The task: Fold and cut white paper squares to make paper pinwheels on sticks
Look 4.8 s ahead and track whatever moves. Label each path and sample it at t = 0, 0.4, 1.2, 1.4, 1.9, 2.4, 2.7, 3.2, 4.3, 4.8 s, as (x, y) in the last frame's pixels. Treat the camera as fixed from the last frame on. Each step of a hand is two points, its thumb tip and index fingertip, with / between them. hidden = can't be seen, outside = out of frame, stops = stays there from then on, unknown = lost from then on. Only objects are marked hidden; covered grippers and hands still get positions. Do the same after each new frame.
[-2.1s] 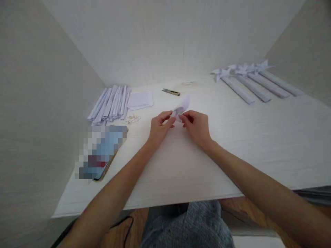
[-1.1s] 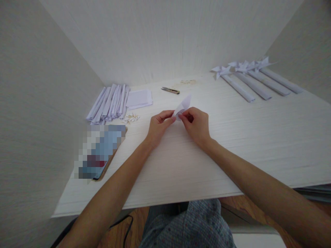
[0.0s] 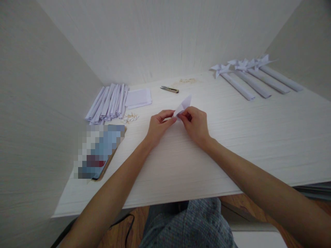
left hand: (176, 119)/(179, 113) (177, 119)/(179, 114) (177, 119)/(179, 113) (176, 117)/(178, 113) (173, 114)/(175, 115) (173, 114)/(175, 115) (174, 115)/(178, 115) (175, 116)/(179, 114) (174, 116)/(177, 113) (174, 115)/(174, 109)

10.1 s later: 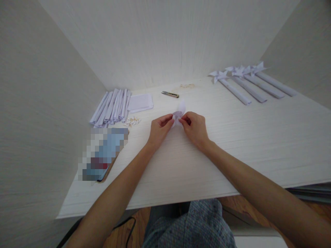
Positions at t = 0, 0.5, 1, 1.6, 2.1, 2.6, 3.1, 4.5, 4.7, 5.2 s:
white paper pinwheel head: (178, 114) (180, 114) (180, 113) (181, 113) (181, 112) (182, 113) (184, 115) (188, 112) stops
left hand: (175, 120)/(176, 115) (175, 121)/(177, 115) (177, 121)/(177, 116) (177, 122)/(178, 115) (177, 123)/(179, 115) (178, 123)/(179, 113) (180, 126)/(176, 103) (176, 127)/(186, 113) stops
right hand: (181, 120)/(181, 124) (181, 119)/(181, 123) (181, 119)/(181, 123) (181, 118)/(181, 122) (181, 117)/(181, 122) (182, 118)/(182, 122) (187, 117)/(187, 122) stops

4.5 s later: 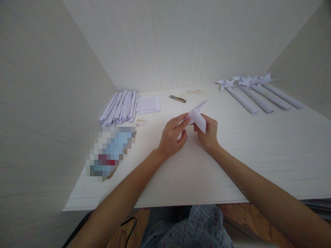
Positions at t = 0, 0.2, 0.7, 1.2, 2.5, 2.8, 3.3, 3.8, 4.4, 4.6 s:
white paper pinwheel head: (196, 117) (195, 117) (194, 118) (192, 119) (191, 118) (189, 117) (186, 114) stops
left hand: (183, 130)/(195, 118) (183, 130)/(195, 118) (183, 131)/(192, 118) (183, 130)/(190, 118) (182, 129)/(190, 119) (181, 128)/(188, 117) (181, 125)/(184, 117) stops
right hand: (195, 124)/(193, 128) (194, 123)/(193, 127) (194, 122)/(191, 124) (193, 122)/(190, 126) (189, 122)/(189, 123) (189, 122)/(186, 124) (184, 122)/(184, 120) (185, 121)/(188, 122) (183, 122)/(186, 121) (184, 122)/(186, 120)

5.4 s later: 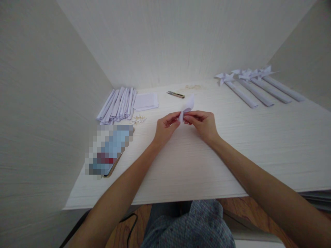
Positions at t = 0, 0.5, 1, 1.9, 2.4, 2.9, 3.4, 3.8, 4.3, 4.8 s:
right hand: (184, 117)/(183, 117) (183, 116)/(186, 118) (182, 118)/(185, 116) (189, 117)/(188, 122) (189, 118)/(187, 122) (186, 118)/(184, 124) (185, 118)/(184, 125) (184, 120)/(182, 124) (185, 118)/(183, 121) (183, 115)/(186, 123)

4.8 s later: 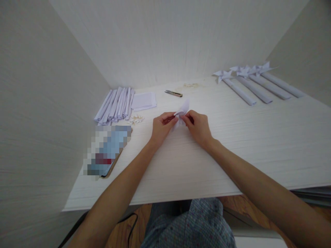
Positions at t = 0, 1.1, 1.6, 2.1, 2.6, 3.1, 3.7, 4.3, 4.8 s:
right hand: (181, 114)/(184, 122) (180, 120)/(178, 120) (177, 121)/(178, 119) (181, 118)/(181, 118) (182, 118)/(180, 118) (181, 118)/(179, 120) (182, 118)/(183, 126) stops

